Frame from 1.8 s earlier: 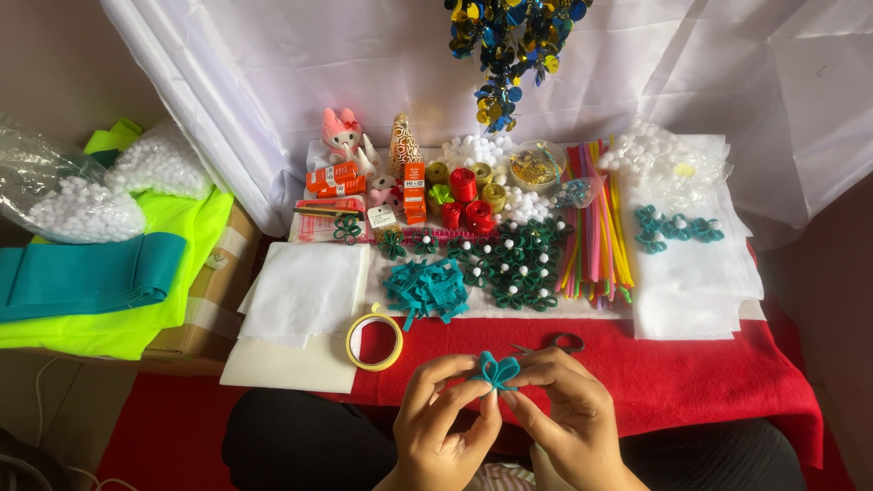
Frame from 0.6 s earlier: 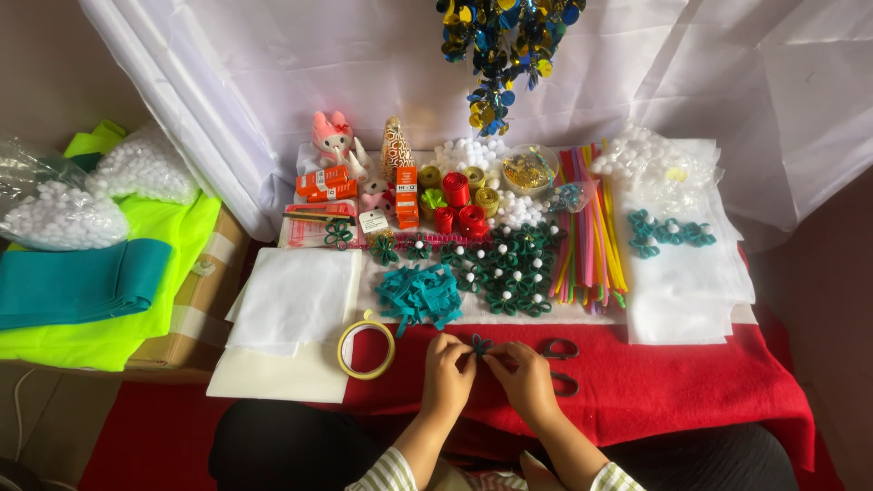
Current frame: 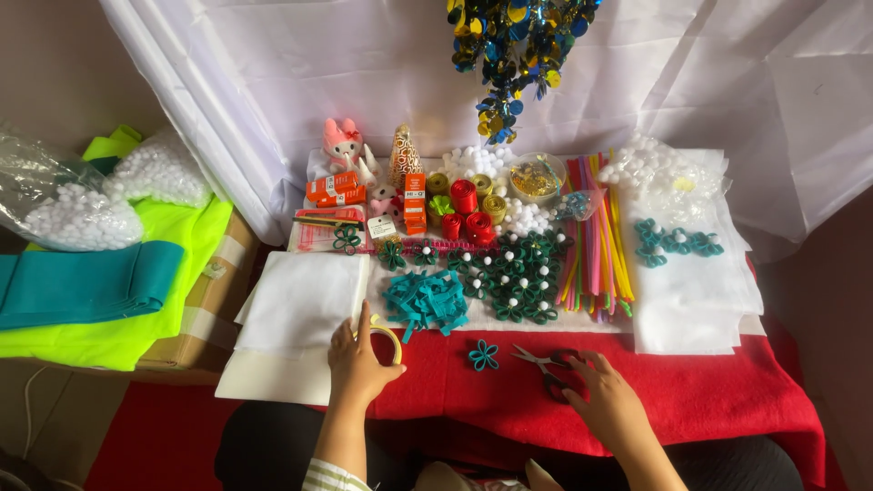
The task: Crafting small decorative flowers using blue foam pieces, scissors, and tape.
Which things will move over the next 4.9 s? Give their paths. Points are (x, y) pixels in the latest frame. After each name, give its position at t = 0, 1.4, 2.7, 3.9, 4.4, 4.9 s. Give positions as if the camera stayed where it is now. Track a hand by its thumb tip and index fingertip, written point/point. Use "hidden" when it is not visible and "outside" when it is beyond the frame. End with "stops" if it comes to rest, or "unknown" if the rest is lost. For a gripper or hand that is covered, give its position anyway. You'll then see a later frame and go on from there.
yellow tape roll: (381, 348) (487, 486) (497, 486) (497, 487) (428, 401) (386, 352)
black-handled scissors: (548, 367) (581, 463) (588, 472) (585, 464) (572, 409) (550, 404)
left hand: (400, 370)/(363, 302) outside/(502, 428) outside/(509, 430) outside/(506, 431) (441, 451)/(421, 324) (404, 365)/(373, 309)
right hand: (567, 394)/(573, 362) (634, 476)/(612, 473) outside outside/(629, 480) (595, 437)/(597, 417) (567, 431)/(565, 396)

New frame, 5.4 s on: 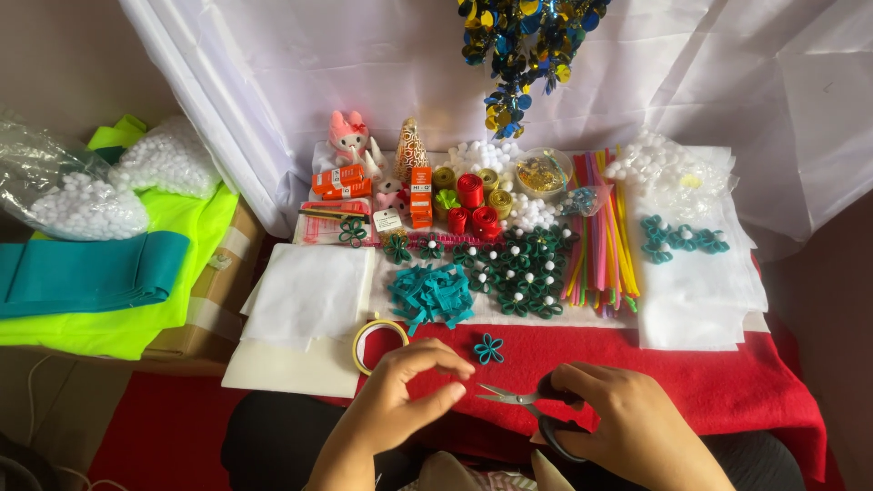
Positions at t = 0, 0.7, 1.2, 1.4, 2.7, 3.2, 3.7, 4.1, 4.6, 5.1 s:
black-handled scissors: (535, 404) (532, 414) (525, 422) (525, 423) (523, 425) (525, 399) (554, 355) (551, 351) (548, 342) (548, 342)
small yellow tape piece: (491, 389) (491, 396) (488, 364) (490, 367) (488, 369) (483, 360) (468, 344) (474, 348) (494, 371) (493, 379)
left hand: (460, 393)/(468, 377) (478, 392)/(476, 390) (466, 379)/(482, 369) (469, 383)/(483, 375) (471, 384)/(484, 376) (477, 376)/(483, 365) (460, 364)/(466, 349) (464, 369)/(471, 351) (478, 390)/(491, 376) (487, 395)/(492, 379)
right hand: (559, 435)/(547, 392) (554, 449)/(545, 408) (522, 463)/(526, 441) (521, 461)/(527, 442) (512, 457)/(530, 447) (512, 435)/(537, 423) (554, 380)/(566, 349) (555, 373)/(568, 344) (518, 414)/(511, 371) (510, 421)/(504, 386)

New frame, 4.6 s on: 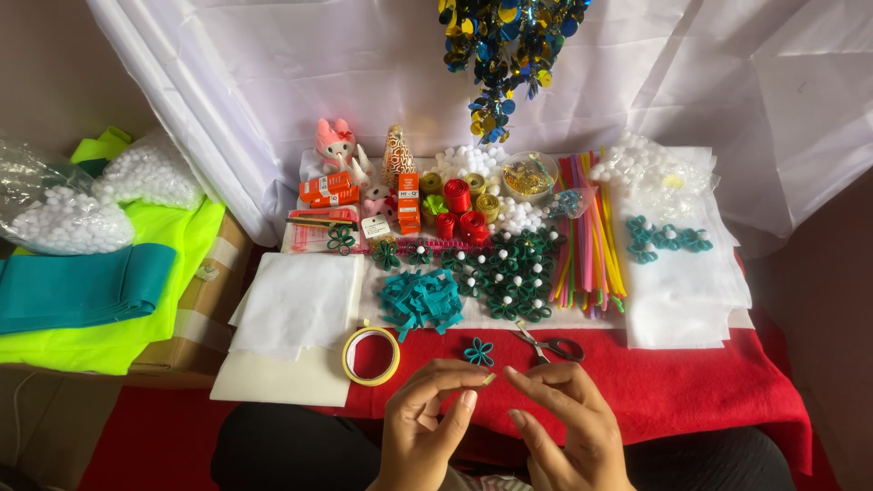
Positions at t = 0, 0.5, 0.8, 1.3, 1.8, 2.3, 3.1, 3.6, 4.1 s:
small yellow tape piece: (488, 379) (487, 387) (488, 391) (490, 403) (488, 400) (492, 403) (489, 400) (494, 392) hidden
left hand: (473, 399)/(486, 384) (482, 404)/(487, 387) (487, 406)/(487, 395) (490, 412)/(488, 406) (486, 408)/(486, 401) (466, 406)/(473, 393) (477, 405)/(477, 402) (488, 402)/(489, 393) (476, 364)/(482, 351)
right hand: (514, 422)/(506, 378) (506, 428)/(499, 394) (504, 430)/(495, 397) (510, 416)/(502, 406) (497, 411)/(495, 405) (503, 414)/(502, 413) (507, 412)/(501, 404) (506, 408)/(504, 400) (519, 371)/(518, 367)

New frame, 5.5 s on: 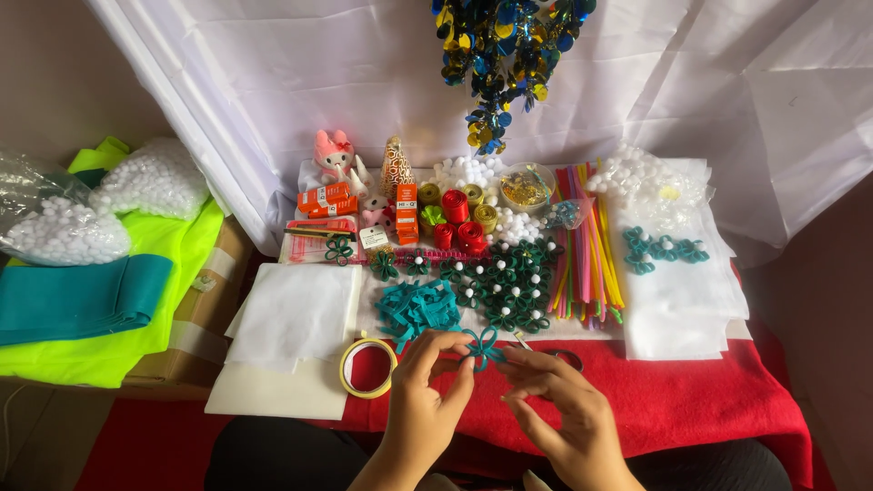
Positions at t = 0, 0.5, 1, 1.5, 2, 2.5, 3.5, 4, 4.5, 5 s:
teal looped foam flower: (484, 349) (496, 380) (497, 385) (500, 406) (506, 410) (517, 420) (522, 406) (525, 430) (526, 448) (525, 454)
left hand: (470, 370)/(471, 340) (484, 406)/(484, 363) (486, 412)/(474, 388) (493, 430)/(485, 422) (501, 438)/(487, 428) (501, 447)/(493, 438) (510, 430)/(501, 412) (522, 449)/(515, 446) (534, 469)/(520, 460) (539, 484)/(516, 482)
right hand: (513, 413)/(507, 406) (537, 445)/(536, 442) (540, 450)/(543, 456) (532, 479)/(550, 486) (534, 487)/(553, 485) (553, 487)/(565, 488) (550, 477)/(560, 486) outside outside outside/(558, 478)

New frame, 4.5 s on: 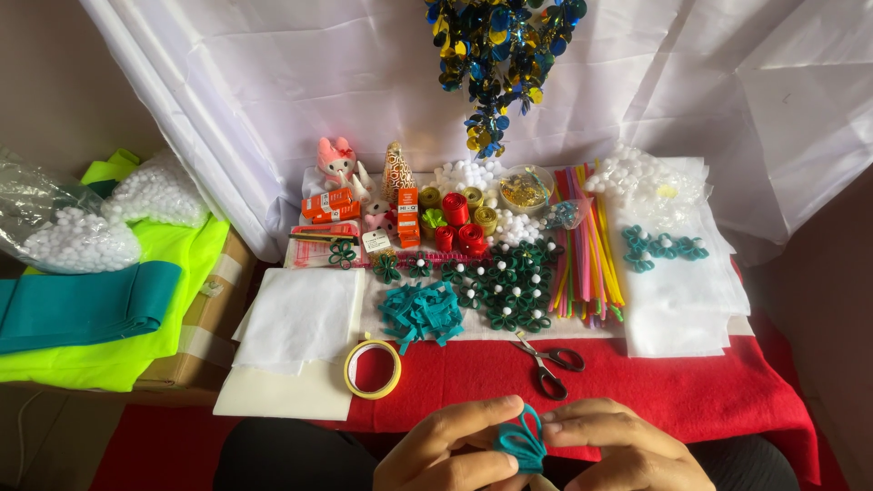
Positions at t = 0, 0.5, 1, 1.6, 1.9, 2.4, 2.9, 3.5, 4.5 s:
teal looped foam flower: (524, 445) (522, 449) (525, 454) (525, 456) (527, 462) (530, 465) (534, 468) (536, 462) (525, 455)
left hand: (532, 466)/(517, 456) (536, 479)/(513, 476) outside/(527, 486) outside/(523, 480) (512, 488)/(523, 468) outside outside outside/(531, 488) (527, 486)/(522, 476)
right hand: outside/(585, 489) (551, 490)/(556, 473) (557, 484)/(568, 470) (553, 488)/(564, 474) (548, 488)/(554, 472) (548, 490)/(551, 472) (549, 489)/(546, 473) outside/(543, 479) (535, 490)/(530, 468)

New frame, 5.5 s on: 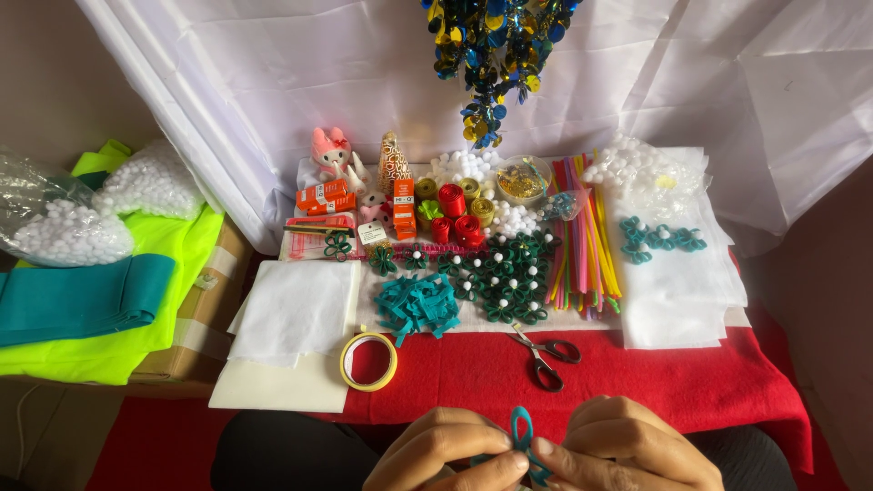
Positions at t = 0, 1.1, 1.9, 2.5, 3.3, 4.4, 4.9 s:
teal looped foam flower: (525, 446) (511, 412) (494, 386) (481, 350) stops
left hand: (524, 472)/(521, 467) (518, 435)/(513, 431) (500, 413)/(502, 371) (482, 382)/(478, 361) (487, 372)/(483, 372) (480, 366)/(477, 372) (485, 373)/(482, 370)
right hand: (537, 479)/(536, 445) (542, 440)/(531, 420) (521, 418)/(510, 376) (496, 363)/(491, 354) (491, 363)/(493, 358) stops

